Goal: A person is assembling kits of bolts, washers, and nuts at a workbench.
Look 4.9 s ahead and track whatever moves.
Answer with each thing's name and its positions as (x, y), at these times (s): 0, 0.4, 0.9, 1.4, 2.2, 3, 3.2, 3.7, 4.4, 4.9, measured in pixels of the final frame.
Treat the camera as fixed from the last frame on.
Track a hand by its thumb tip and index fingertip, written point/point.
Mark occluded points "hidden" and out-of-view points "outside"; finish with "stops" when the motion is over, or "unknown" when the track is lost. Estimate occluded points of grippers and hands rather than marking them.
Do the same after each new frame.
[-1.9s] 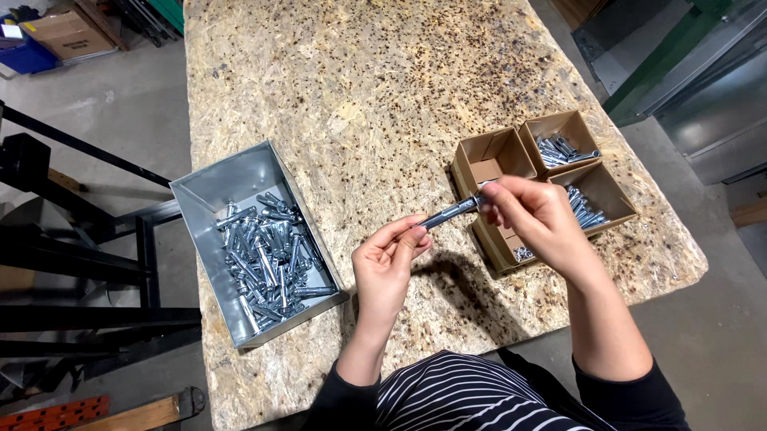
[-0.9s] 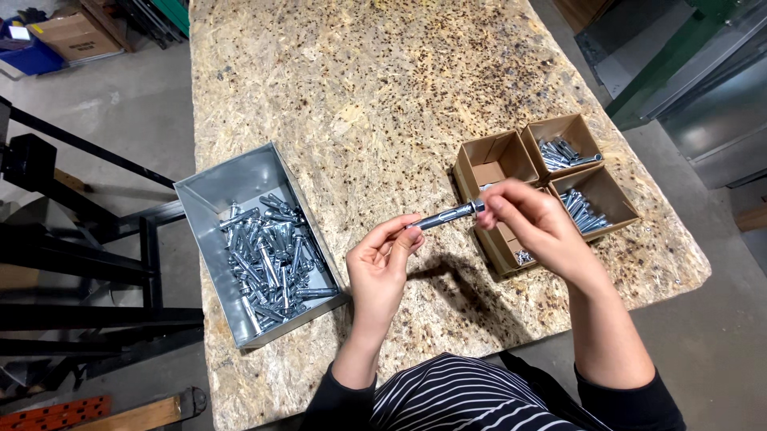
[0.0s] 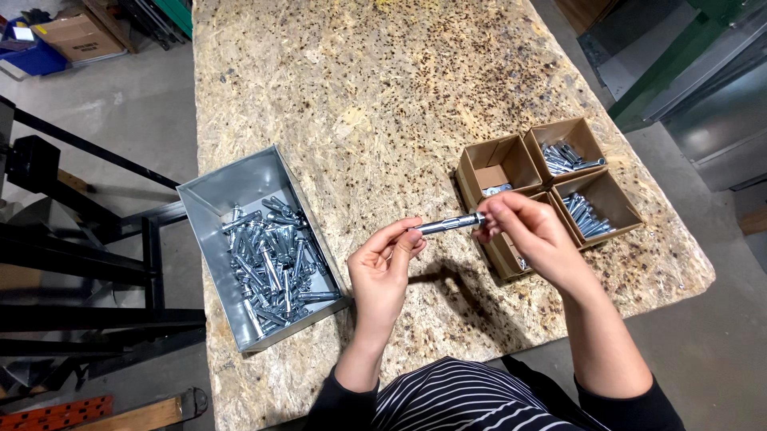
assembled steel sleeve anchor bolt: (448, 224) (444, 222) (445, 224) (442, 224) (440, 225) (444, 223) (439, 224) (301, 224) (261, 238) hidden
right hand: (492, 207)/(473, 217) (486, 214)/(472, 222) (491, 216)/(477, 200) (480, 227)/(474, 203) (475, 221)/(463, 233) (480, 209)/(469, 234) (472, 207)/(458, 229) (434, 227)/(428, 223) (417, 240)/(410, 237) (441, 244)/(435, 242)

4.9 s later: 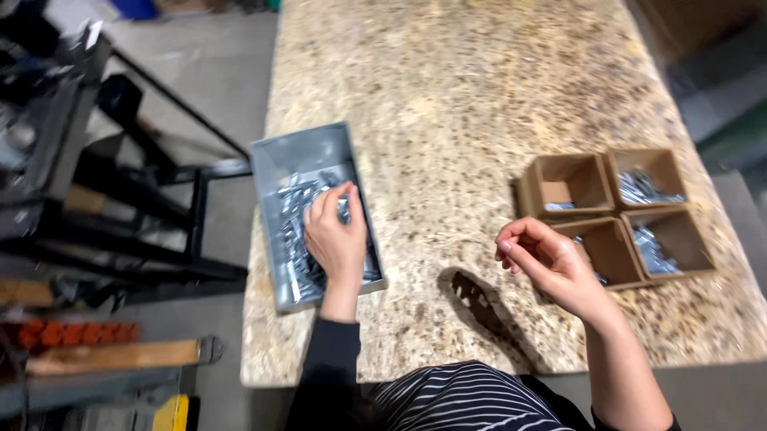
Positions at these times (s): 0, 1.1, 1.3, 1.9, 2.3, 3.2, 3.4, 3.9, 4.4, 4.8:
threaded steel bolt: hidden hidden hidden hidden (692, 214) (514, 215) (517, 214) (500, 206) (497, 201) (512, 206)
slotted steel sleeve: hidden hidden hidden hidden hidden hidden hidden hidden (670, 143) (600, 192)
left hand: (352, 193)/(346, 187) (481, 215)/(486, 222) (475, 215)/(480, 221) (473, 218)/(480, 225) (480, 228)/(483, 228) (478, 229)/(477, 216) (477, 226)/(478, 214) (463, 220)/(462, 209) (461, 222)/(461, 209) (474, 222)/(473, 209)
right hand: (505, 245)/(498, 242) (637, 250)/(632, 227) (634, 247)/(632, 230) (652, 240)/(640, 239) (672, 221)/(679, 217) (599, 182)/(593, 168) (629, 165)/(636, 157) (609, 168)/(634, 167) (683, 146)/(683, 147) (609, 202)/(613, 179)

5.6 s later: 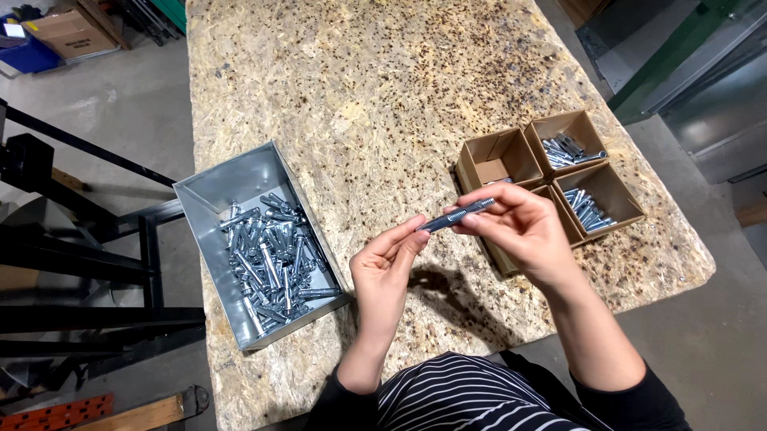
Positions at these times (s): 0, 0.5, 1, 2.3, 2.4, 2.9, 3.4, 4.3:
threaded steel bolt: (449, 219) (435, 215) (431, 214) (416, 216) (415, 215) (425, 214) (429, 208) (432, 208)
slotted steel sleeve: (458, 214) (433, 216) (429, 215) (414, 217) (413, 217) (421, 215) (426, 209) (431, 210)
flat steel washer: hidden hidden hidden hidden hidden (493, 165) (475, 168) (455, 193)
left hand: (423, 235)/(421, 216) (408, 236)/(404, 219) (408, 234)/(401, 217) (395, 236)/(387, 221) (394, 236)/(386, 221) (401, 232)/(393, 217) (408, 230)/(400, 216) (406, 232)/(403, 220)
right hand: (469, 218)/(464, 196) (510, 198)/(508, 157) (481, 181)/(479, 170) (478, 183)/(475, 176) (484, 182)/(483, 174) (494, 169)/(495, 158) (485, 170)/(482, 161) (527, 192)/(541, 183)

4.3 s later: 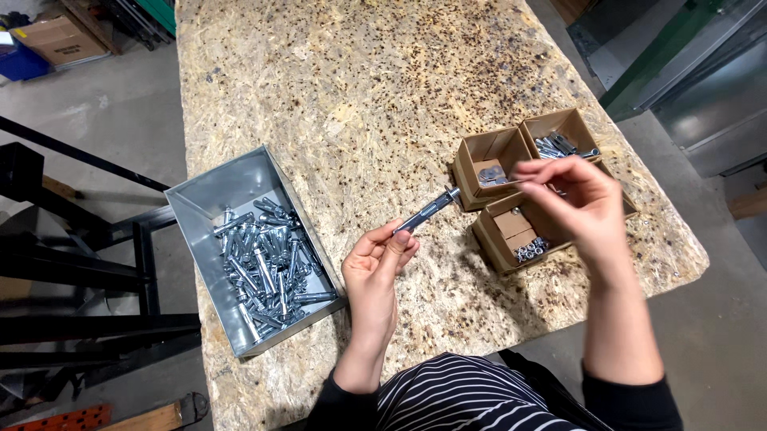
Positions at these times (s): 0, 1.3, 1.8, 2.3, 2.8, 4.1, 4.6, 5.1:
right hand: (521, 193)/(535, 183) (528, 235)/(530, 231) (472, 211)/(468, 185) (456, 211)/(451, 192) (476, 210)/(462, 183) (467, 195)/(453, 193) (464, 198)/(453, 213) (470, 196)/(453, 210)

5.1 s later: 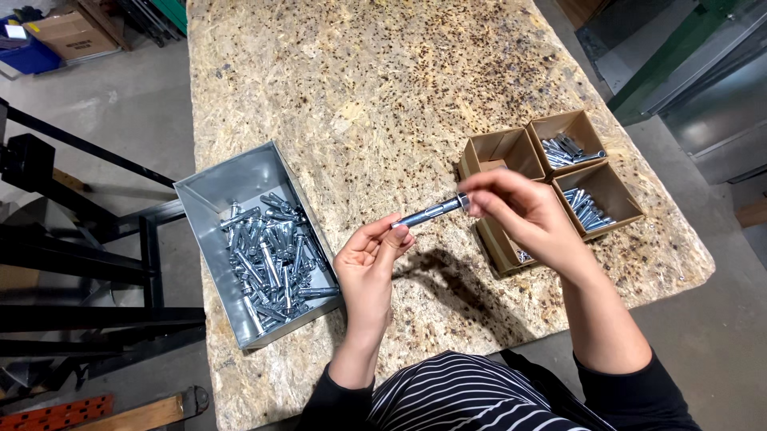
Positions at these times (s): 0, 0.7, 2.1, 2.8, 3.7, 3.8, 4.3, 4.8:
threaded steel bolt: (430, 212) (430, 212) (434, 213) (248, 221) hidden hidden hidden hidden
slotted steel sleeve: (429, 213) (429, 212) (433, 214) (248, 221) hidden hidden hidden hidden
flat steel washer: (460, 201) (460, 201) (462, 199) (251, 203) hidden hidden hidden hidden
steel hex nut: (465, 200) (465, 200) (466, 197) (252, 199) hidden hidden hidden hidden
left hand: (401, 227)/(396, 216) (401, 226)/(397, 214) (414, 231)/(405, 220) (253, 229)/(246, 222) (251, 234)/(251, 250) (251, 233)/(250, 248) (285, 220)/(269, 210) (383, 208)/(388, 199)
right hand: (477, 191)/(460, 204) (472, 206)/(463, 193) (472, 194)/(458, 200) (466, 205)/(465, 210) (438, 208)/(436, 211) (444, 212)/(440, 215) (474, 222)/(471, 224) (525, 234)/(521, 233)

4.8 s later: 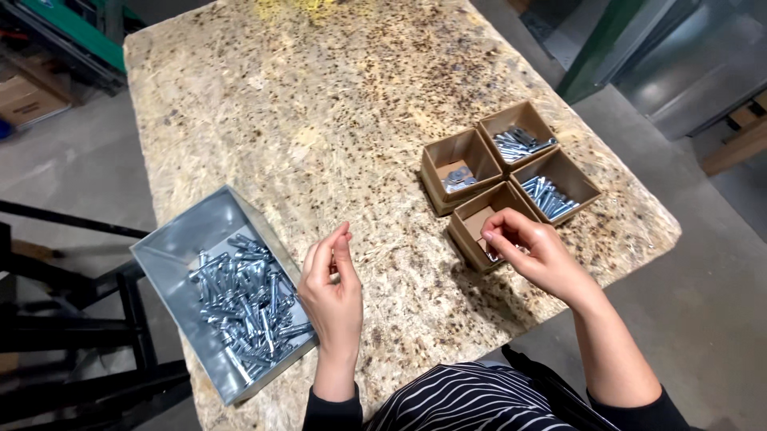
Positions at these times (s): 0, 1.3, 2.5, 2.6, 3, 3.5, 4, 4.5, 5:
threaded steel bolt: hidden hidden (408, 236) (402, 235) (398, 236) (397, 235) (393, 229) stops
slotted steel sleeve: hidden hidden hidden hidden hidden hidden (520, 103) (447, 169) (395, 221)
left hand: (341, 238)/(346, 226) (385, 261)/(395, 241) (399, 267)/(396, 251) (393, 267)/(390, 250) (388, 267)/(386, 253) (387, 266)/(384, 252) (384, 262)/(380, 246) (377, 252)/(374, 238) (389, 253)/(375, 229)
right hand: (488, 236)/(484, 235) (573, 197)/(535, 175) (486, 180)/(474, 164) (515, 136)/(505, 128) (554, 133)/(554, 121) (539, 136)/(539, 126) (524, 122)/(519, 116) (439, 183)/(434, 164) (383, 244)/(377, 222)

